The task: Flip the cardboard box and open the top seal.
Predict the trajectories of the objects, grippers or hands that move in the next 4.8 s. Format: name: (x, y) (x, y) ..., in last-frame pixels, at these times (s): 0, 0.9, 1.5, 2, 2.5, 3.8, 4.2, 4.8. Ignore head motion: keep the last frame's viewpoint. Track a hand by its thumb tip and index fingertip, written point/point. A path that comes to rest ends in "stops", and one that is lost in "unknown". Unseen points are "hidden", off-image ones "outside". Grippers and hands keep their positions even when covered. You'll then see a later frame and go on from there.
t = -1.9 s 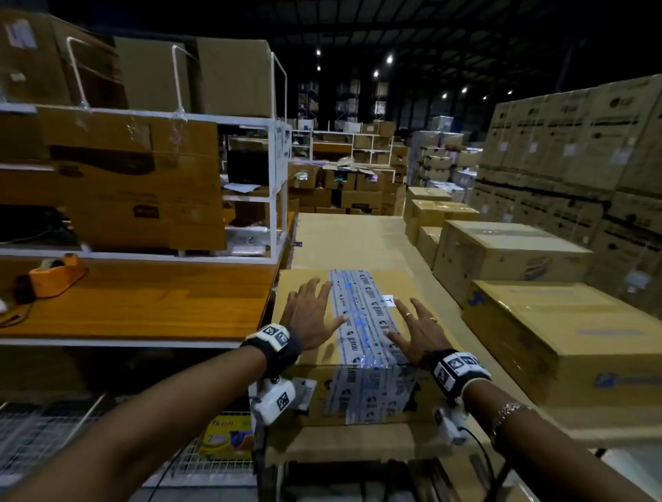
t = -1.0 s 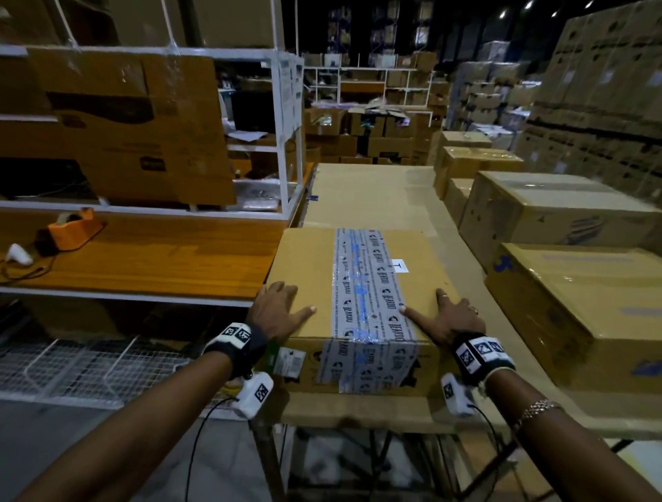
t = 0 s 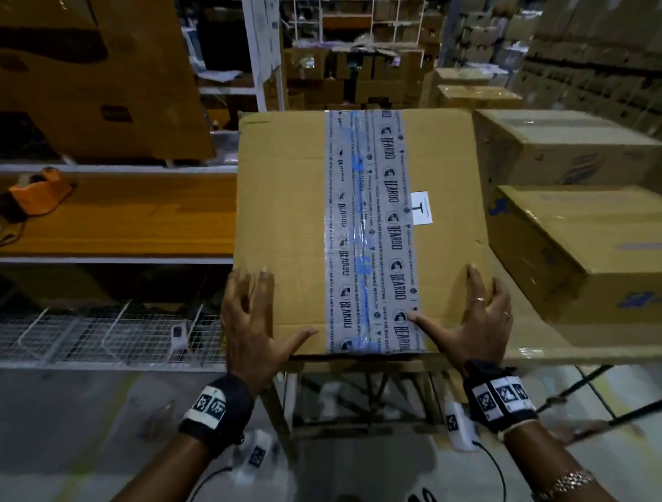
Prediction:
cardboard box with printed grey tape: (360, 233) (362, 235) (366, 197) (365, 213) (358, 216) (372, 249) (397, 280) (372, 282)
left hand: (312, 328)/(263, 272) (327, 309)/(250, 247) (315, 286)/(258, 226) (315, 283)/(282, 213) (307, 169)/(253, 105) (258, 232)/(150, 170) (289, 342)/(155, 260) (304, 347)/(239, 309)
right hand: (414, 313)/(474, 266) (407, 265)/(485, 226) (406, 266)/(482, 216) (392, 271)/(447, 222) (411, 132)/(450, 96) (532, 241)/(632, 176) (534, 345)/(635, 285) (438, 342)/(499, 307)

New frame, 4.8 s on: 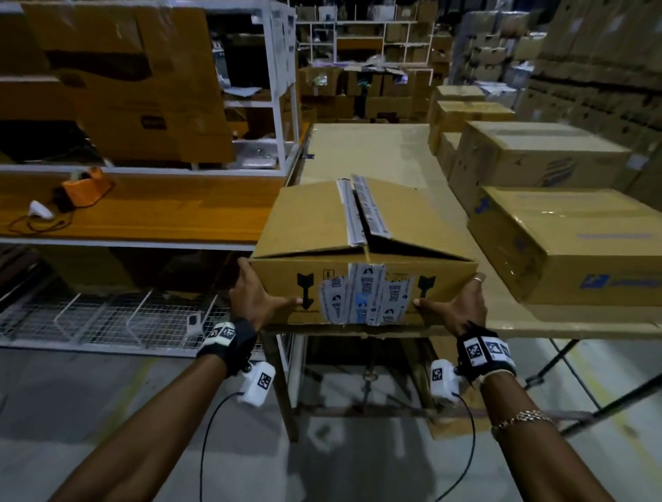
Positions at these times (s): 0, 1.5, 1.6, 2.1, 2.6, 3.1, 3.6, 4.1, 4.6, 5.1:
cardboard box with printed grey tape: (362, 254) (348, 236) (347, 233) (349, 236) (342, 236) (334, 243) (322, 229) (343, 233) (356, 231) (350, 241)
left hand: (305, 298)/(255, 268) (316, 254)/(295, 246) (308, 246)/(294, 241) (240, 231)/(231, 186) (242, 263)/(244, 248) (249, 254)/(249, 243) (290, 222)/(296, 211) (346, 237)/(358, 237) (428, 226)/(444, 191) (446, 247)/(456, 239)
right hand: (413, 300)/(466, 276) (348, 234)/(346, 226) (349, 222)/(347, 210) (271, 208)/(275, 191) (246, 231)/(251, 215) (254, 231)/(262, 232) (312, 213)/(326, 190) (368, 255)/(384, 237) (468, 222)/(497, 189) (488, 265)/(523, 270)

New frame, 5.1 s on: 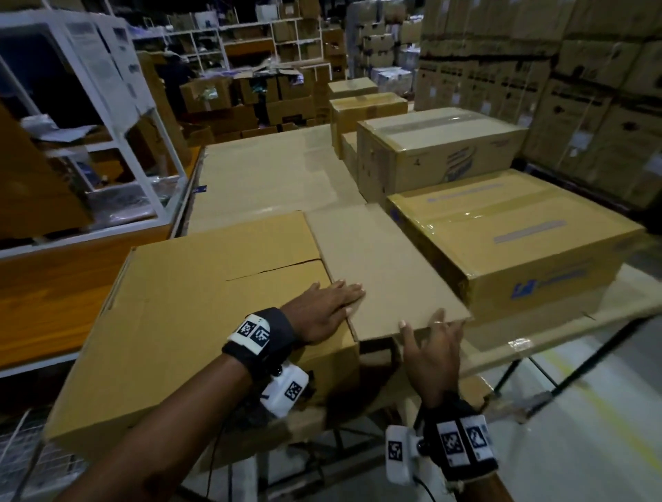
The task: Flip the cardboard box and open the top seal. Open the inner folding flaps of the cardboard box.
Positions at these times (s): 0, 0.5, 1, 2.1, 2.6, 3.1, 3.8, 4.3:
cardboard box with printed grey tape: (228, 326) (220, 329) (221, 324) (224, 328) (191, 354) (195, 404) (221, 385) (224, 354)
left hand: (350, 306)/(362, 288) (344, 311)/(352, 293) (308, 321)/(311, 279) (157, 304)/(149, 286) (81, 327)/(45, 275) outside outside/(153, 455) (172, 423)/(167, 404)
right hand: (404, 318)/(446, 308) (353, 327)/(360, 319) (332, 316)/(341, 290) (244, 291)/(255, 257) (230, 276)/(230, 234) outside/(267, 494) (281, 479)/(268, 413) (267, 399)/(263, 375)

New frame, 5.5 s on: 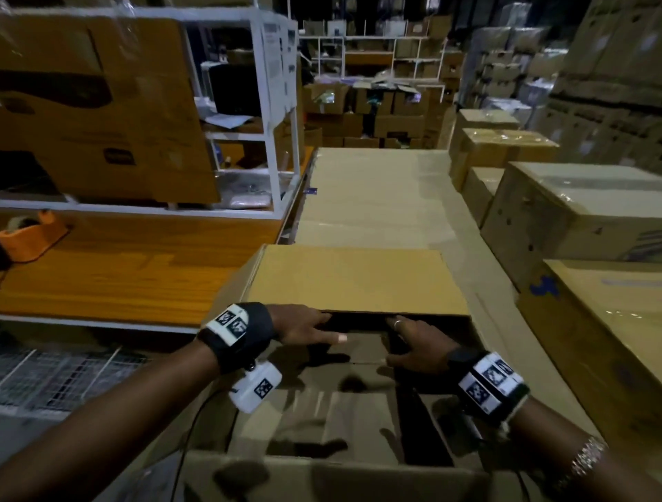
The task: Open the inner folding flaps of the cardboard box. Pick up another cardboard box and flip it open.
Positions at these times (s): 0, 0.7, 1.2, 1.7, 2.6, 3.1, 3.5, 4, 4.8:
cardboard box with printed grey tape: (346, 373) (352, 311) (340, 348) (338, 346) (351, 362) stops
yellow-brown cardboard box with blue logo: (610, 352) (610, 352) (610, 352) (610, 352) (610, 352) (610, 352) (610, 352) outside outside
left hand: (344, 340)/(328, 318) (331, 245)/(318, 207) (306, 259)/(319, 245) (327, 274)/(323, 242) (484, 354)/(466, 342) outside/(660, 351) outside outside/(651, 343) outside
right hand: (385, 358)/(390, 323) (371, 237)/(387, 193) (365, 259)/(363, 246) (362, 279)/(375, 241) (529, 361)/(533, 353) outside outside outside outside

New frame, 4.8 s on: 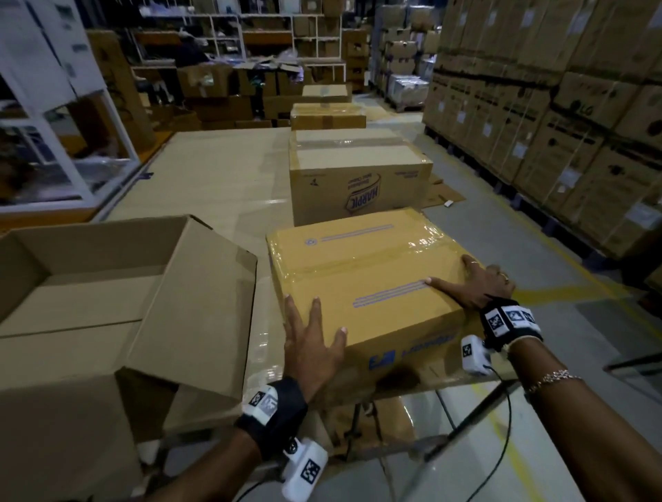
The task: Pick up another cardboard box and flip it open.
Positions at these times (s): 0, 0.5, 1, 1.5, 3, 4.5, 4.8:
yellow-brown cardboard box with blue logo: (378, 295) (389, 304) (382, 294) (375, 298) (360, 319) (354, 250) (356, 249)
left hand: (344, 326)/(316, 295) (354, 312)/(324, 275) (300, 286)/(285, 240) (312, 298)/(291, 254) (321, 335)/(271, 313) (271, 327)/(262, 304) (286, 314)/(252, 283)
right hand: (425, 278)/(464, 256) (403, 303)/(432, 273) (346, 330)/(404, 310) (378, 335)/(424, 304) (424, 335)/(443, 297) (412, 325)/(432, 309) (414, 313)/(444, 290)

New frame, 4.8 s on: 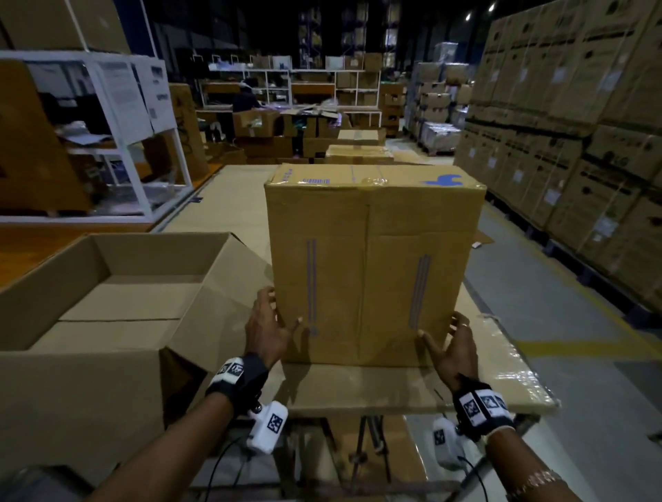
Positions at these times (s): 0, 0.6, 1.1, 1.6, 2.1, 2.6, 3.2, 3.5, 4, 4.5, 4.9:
yellow-brown cardboard box with blue logo: (370, 269) (367, 269) (384, 267) (384, 301) (369, 385) (370, 333) (372, 320) (368, 319) (365, 310) (307, 259) (143, 257)
left hand: (303, 320)/(277, 290) (328, 212)/(299, 188) (307, 233)/(282, 222) (307, 321)/(229, 243) (295, 433)/(216, 333) (297, 394)/(263, 357) (318, 333)/(295, 297) (319, 335)/(303, 300) (316, 340)/(302, 301) (239, 291)/(235, 242) (41, 291)/(69, 226)
right hand: (419, 331)/(450, 313) (399, 229)/(429, 192) (422, 263)/(457, 233) (477, 314)/(547, 271) (432, 442)/(550, 371) (427, 400)/(485, 368) (445, 325)/(460, 303) (417, 337)/(430, 303) (416, 332)/(421, 296) (365, 295)/(377, 245) (196, 297)/(244, 233)

